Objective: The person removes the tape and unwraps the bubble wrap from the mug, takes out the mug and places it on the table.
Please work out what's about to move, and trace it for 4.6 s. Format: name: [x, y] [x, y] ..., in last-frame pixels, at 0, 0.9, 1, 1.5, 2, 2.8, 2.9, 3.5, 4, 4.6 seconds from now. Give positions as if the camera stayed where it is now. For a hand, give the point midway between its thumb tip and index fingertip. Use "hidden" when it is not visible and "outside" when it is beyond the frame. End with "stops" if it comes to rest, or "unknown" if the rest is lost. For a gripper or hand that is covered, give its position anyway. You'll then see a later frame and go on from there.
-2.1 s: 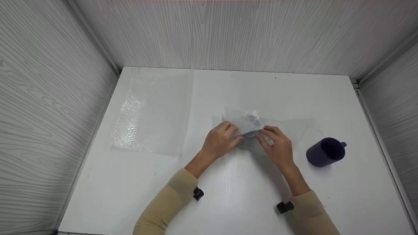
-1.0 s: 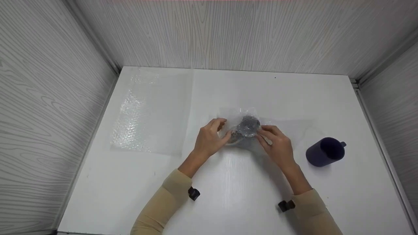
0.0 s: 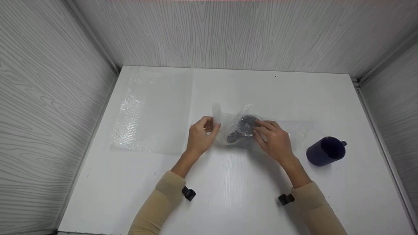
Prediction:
left hand: [215, 119] [197, 120] [195, 120] [191, 121] [188, 117] [224, 107] [228, 106] [239, 104] stops

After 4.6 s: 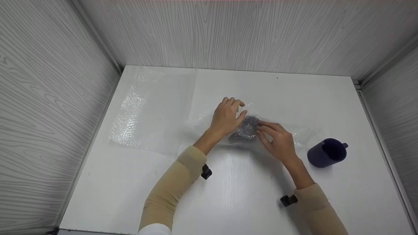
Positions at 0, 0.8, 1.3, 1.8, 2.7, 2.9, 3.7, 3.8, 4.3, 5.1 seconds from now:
clear bubble wrap sheet: [247, 131] [246, 133] [246, 135] [244, 139] [241, 145] [241, 146] [241, 149] stops
left hand: [242, 106] [240, 112] [234, 122] [228, 137] [222, 172] [222, 178] [221, 147] [222, 143] [230, 131] [233, 132]

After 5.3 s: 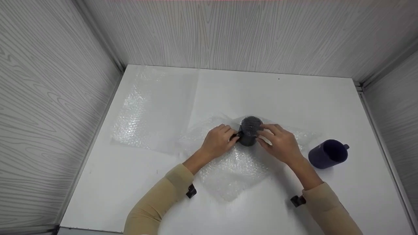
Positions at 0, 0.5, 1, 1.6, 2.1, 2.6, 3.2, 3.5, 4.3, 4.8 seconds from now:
right hand: [254, 133] [254, 134] [255, 132] [255, 131] [259, 130] [262, 126] [266, 117] [268, 111] [268, 99] [269, 96]

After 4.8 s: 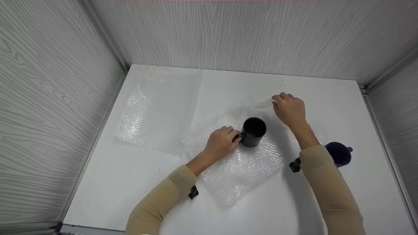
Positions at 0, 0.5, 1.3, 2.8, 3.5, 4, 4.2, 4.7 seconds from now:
right hand: [272, 97] [275, 93] [277, 102] [271, 104] [263, 109] [254, 121] [251, 124] [248, 126]

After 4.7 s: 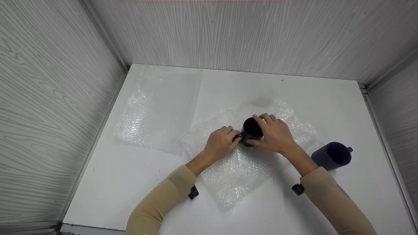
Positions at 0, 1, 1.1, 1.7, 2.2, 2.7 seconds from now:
black mug: [252, 132] [252, 132] [252, 132] [254, 132] [271, 127] [295, 119]
left hand: [237, 133] [229, 148] stops
right hand: [248, 125] [247, 125] [247, 125] [250, 126] [267, 122] [294, 114]

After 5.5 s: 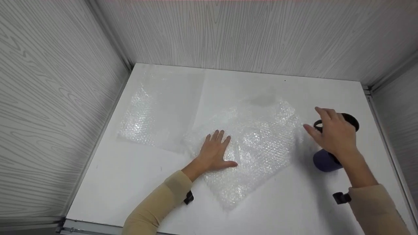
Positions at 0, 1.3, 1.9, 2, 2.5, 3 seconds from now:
clear bubble wrap sheet: [250, 146] [248, 141] [245, 133] [243, 132] [239, 126] [236, 122]
right hand: [308, 115] [257, 159] [260, 147] [261, 145] [262, 136] [261, 127]

